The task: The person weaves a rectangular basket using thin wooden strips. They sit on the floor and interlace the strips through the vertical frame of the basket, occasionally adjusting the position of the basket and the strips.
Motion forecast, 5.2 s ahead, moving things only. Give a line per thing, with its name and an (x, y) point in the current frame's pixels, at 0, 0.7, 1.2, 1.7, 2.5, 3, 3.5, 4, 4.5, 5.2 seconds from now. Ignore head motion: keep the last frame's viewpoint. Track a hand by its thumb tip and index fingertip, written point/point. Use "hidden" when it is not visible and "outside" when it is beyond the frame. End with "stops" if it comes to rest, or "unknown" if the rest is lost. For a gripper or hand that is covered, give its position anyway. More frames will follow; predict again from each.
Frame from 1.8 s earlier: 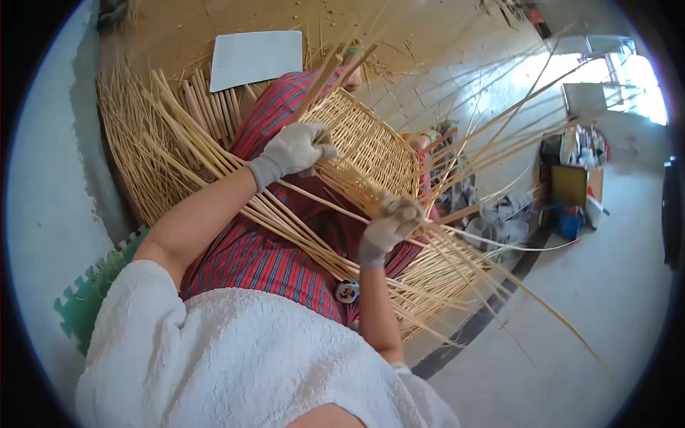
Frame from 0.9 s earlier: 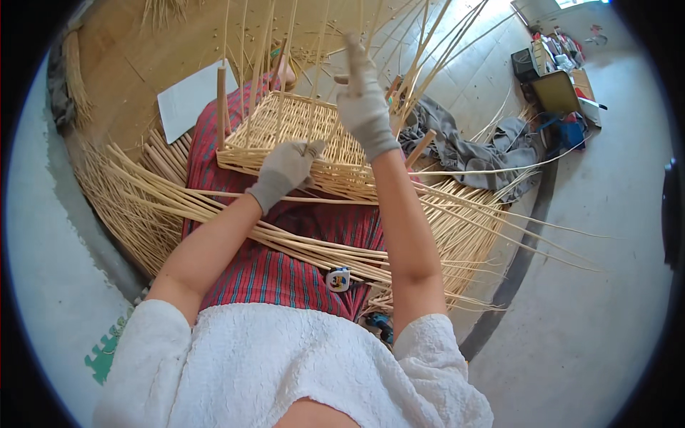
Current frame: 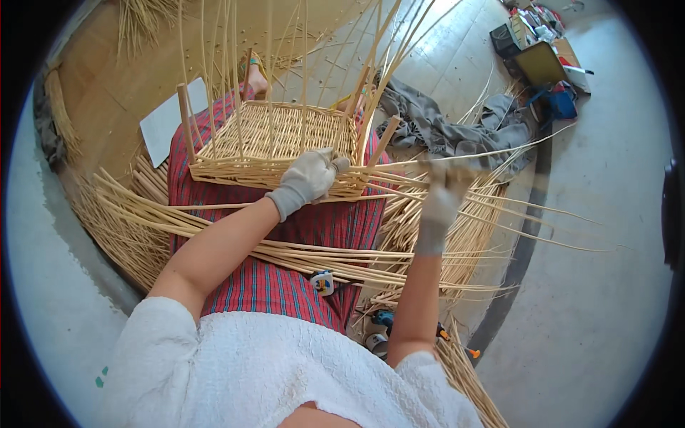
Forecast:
rectangular wicker basket: (280, 147) (291, 148) (282, 148) (278, 141) (253, 146) (269, 133) (264, 132) (250, 130) (257, 139) (273, 143)
thin wicker strip: (444, 169) (468, 162) (250, 178) (436, 72) hidden hidden hidden hidden hidden hidden
thin wicker strip: (246, 205) (246, 205) (246, 205) (216, 197) (168, 182) (183, 267) (174, 250) (272, 172) (305, 162) (188, 66)
left hand: (346, 160)/(338, 166) (355, 186)/(380, 149) (313, 155)/(327, 138) (444, 124)/(442, 82) (171, 167)/(170, 145) (198, 181)/(203, 152) (205, 127)/(225, 143) (191, 127)/(212, 158) (226, 163)/(220, 158) (223, 160)/(219, 159)
right hand: (435, 162)/(453, 156) (469, 157)/(476, 148) (386, 142)/(392, 127) (372, 151)/(387, 150) (255, 207)/(229, 203) (165, 253)/(157, 220) (187, 247)/(183, 233) (289, 175)/(299, 184) (295, 166)/(310, 163) (215, 91)/(209, 46)

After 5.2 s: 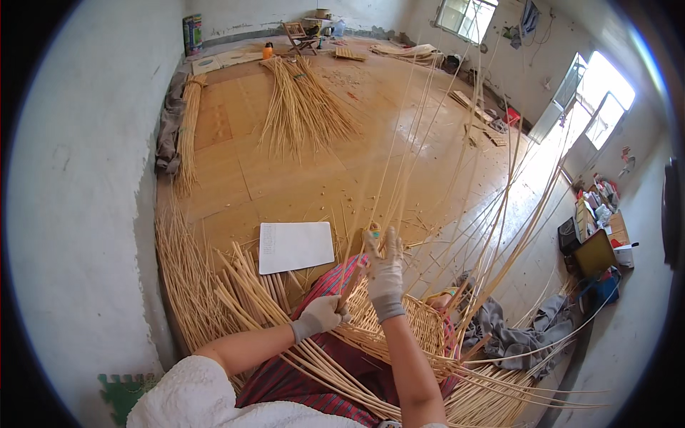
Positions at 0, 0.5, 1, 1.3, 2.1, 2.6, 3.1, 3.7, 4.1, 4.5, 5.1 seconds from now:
rectangular wicker basket: (398, 326) (385, 324) (389, 329) (392, 327) (389, 324) (414, 339) (396, 331) (403, 339) (438, 363) (425, 372) (434, 301)
thin wicker strip: (380, 251) (403, 317) (415, 365) (450, 367) (455, 361) (470, 378) (487, 349) hidden hidden hidden hidden
left hand: (346, 316)/(343, 314) (345, 320)/(340, 315) (360, 313)/(338, 311) (357, 312)/(335, 309) (382, 329)/(373, 332) (393, 309)/(392, 296) (417, 346)/(407, 349) (325, 284)/(335, 292) (344, 393)/(381, 354) (358, 380)/(365, 363) (387, 264)/(389, 258)
right hand: (369, 265)/(382, 229) (416, 326)/(406, 322) (399, 361)/(383, 357) (448, 359)/(455, 359) (451, 356)/(454, 346) (471, 369)/(473, 367) (474, 341)/(488, 326) (393, 375)/(409, 355) (446, 370)/(480, 356) (443, 378)/(450, 372) (475, 323)/(476, 322)

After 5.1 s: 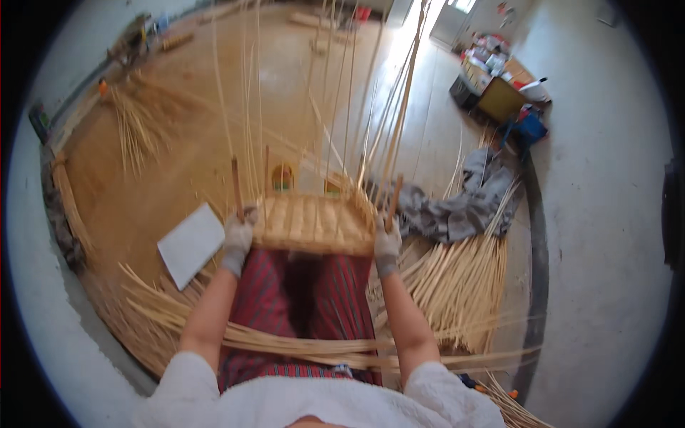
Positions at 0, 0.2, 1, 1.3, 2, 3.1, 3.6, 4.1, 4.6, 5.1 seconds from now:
rectangular wicker basket: (314, 221) (307, 226) (302, 237) (299, 236) (298, 242) (305, 229) (303, 232) (304, 229) (307, 235) (317, 232)
thin wicker strip: hidden hidden hidden hidden (290, 257) (450, 280) (446, 263) (404, 193) (418, 234) (430, 222)
left hand: (253, 213)/(253, 207) (250, 233)/(254, 228) (247, 219)/(246, 221) (242, 227)/(235, 219) (206, 276)/(211, 263) (361, 236)/(347, 242) (356, 236)/(345, 243) (362, 239)/(347, 245) (364, 245)/(345, 243) (368, 268)/(370, 228)
right hand: (379, 217)/(382, 216) (376, 227)/(373, 226) (364, 253)/(357, 235) (365, 251)/(358, 230) (388, 286)/(391, 276) (446, 274)/(451, 272) (443, 258)/(446, 257) (404, 179)/(407, 178) (430, 223)/(428, 220) (418, 215)/(403, 217)

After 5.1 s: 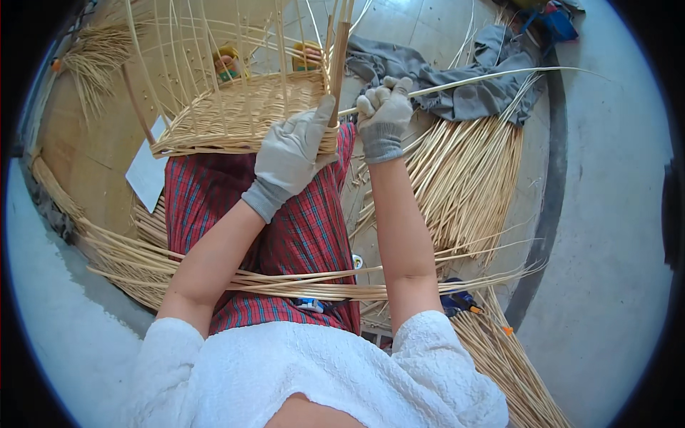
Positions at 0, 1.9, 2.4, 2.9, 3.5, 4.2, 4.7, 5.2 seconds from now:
rectangular wicker basket: (246, 116) (263, 111) (278, 114) (247, 116) (238, 113) (235, 76) (247, 104) (226, 123)
thin wicker strip: (428, 90) (294, 58) (431, 37) (319, 18) stops
left hand: (335, 156)/(329, 97) (289, 76)/(275, 79) (385, 51)/outside (179, 135)/(184, 129) (181, 128)/(158, 114) (251, 83)/(249, 54) (269, 137)/(283, 99) (248, 153)/(246, 117)
right hand: (414, 80)/(390, 82) (313, 115)/(346, 98) (350, 91)/(355, 83) (339, 101)/(352, 79) (301, 134)/(332, 90) (284, 79)/(304, 40) (302, 137)/(325, 109) (281, 165)/(282, 124)

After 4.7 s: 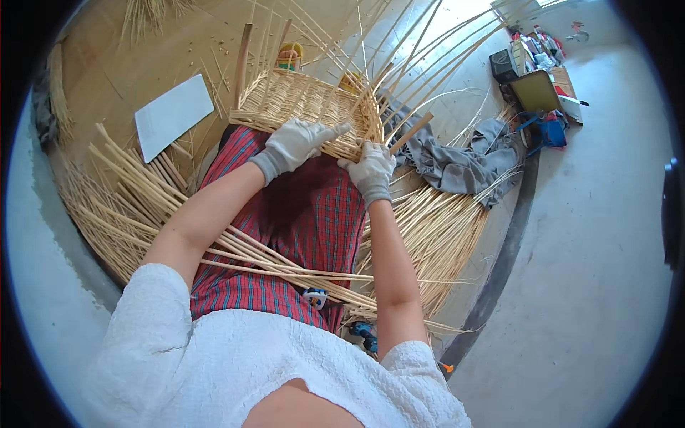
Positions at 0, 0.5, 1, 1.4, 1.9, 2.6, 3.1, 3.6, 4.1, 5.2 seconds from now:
rectangular wicker basket: (307, 112) (294, 120) (308, 119) (308, 119) (306, 115) (308, 115) (313, 113) (305, 116) (309, 131) (308, 114)
thin wicker strip: hidden hidden (265, 193) (419, 210) (436, 192) (457, 162) (397, 60) (461, 183) (489, 182) (489, 182)
thin wicker strip: hidden hidden hidden hidden hidden hidden hidden hidden (283, 252) (442, 198)
left hand: (315, 148)/(346, 125) (304, 154)/(317, 125) (176, 167)/(181, 162) (292, 188)/(292, 183) (295, 143)/(313, 115) (346, 150)/(338, 146) (359, 137)/(349, 153) (358, 139)/(337, 145) (313, 198)/(317, 184) (291, 125)/(291, 97)
right hand: (339, 161)/(363, 147) (325, 176)/(344, 145) (292, 237)/(295, 212) (356, 200)/(366, 190) (474, 201)/(477, 203) (455, 151)/(459, 152) (400, 62)/(416, 64) (450, 172)/(428, 166) (316, 257)/(314, 248) (407, 179)/(411, 183)

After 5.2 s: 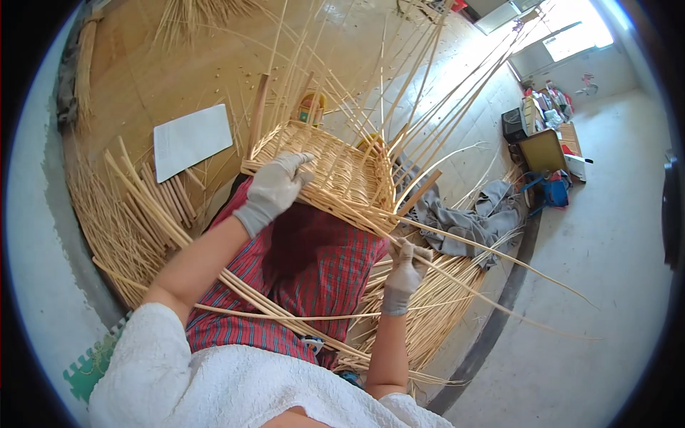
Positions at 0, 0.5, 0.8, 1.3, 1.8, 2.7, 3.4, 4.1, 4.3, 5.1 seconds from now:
thin wicker strip: (487, 248) (487, 248) (487, 248) (487, 248) (487, 248) (456, 219) (470, 207) stops
thin wicker strip: (439, 270) (444, 241) (383, 100) (445, 237) (473, 253) (456, 249) (484, 250) stops
thin wicker strip: hidden hidden hidden hidden hidden hidden (357, 251) (414, 262) (417, 263) (369, 74)
left hand: (307, 180)/(311, 152) (336, 201)/(330, 200) (337, 182)/(329, 191) (349, 191)/(331, 200) (356, 179)/(346, 166) (363, 221)/(369, 196) (273, 230)/(278, 222) (294, 195)/(298, 170) (318, 172)/(310, 163) (331, 175)/(318, 189)
right hand: (409, 245)/(413, 248) (408, 230)/(418, 231) (374, 100)/(389, 81) (433, 235)/(407, 230) (442, 238)/(456, 236) (403, 224)/(413, 211) (338, 261)/(339, 240) (413, 257)/(416, 257) (404, 254)/(411, 253) (358, 77)/(370, 54)

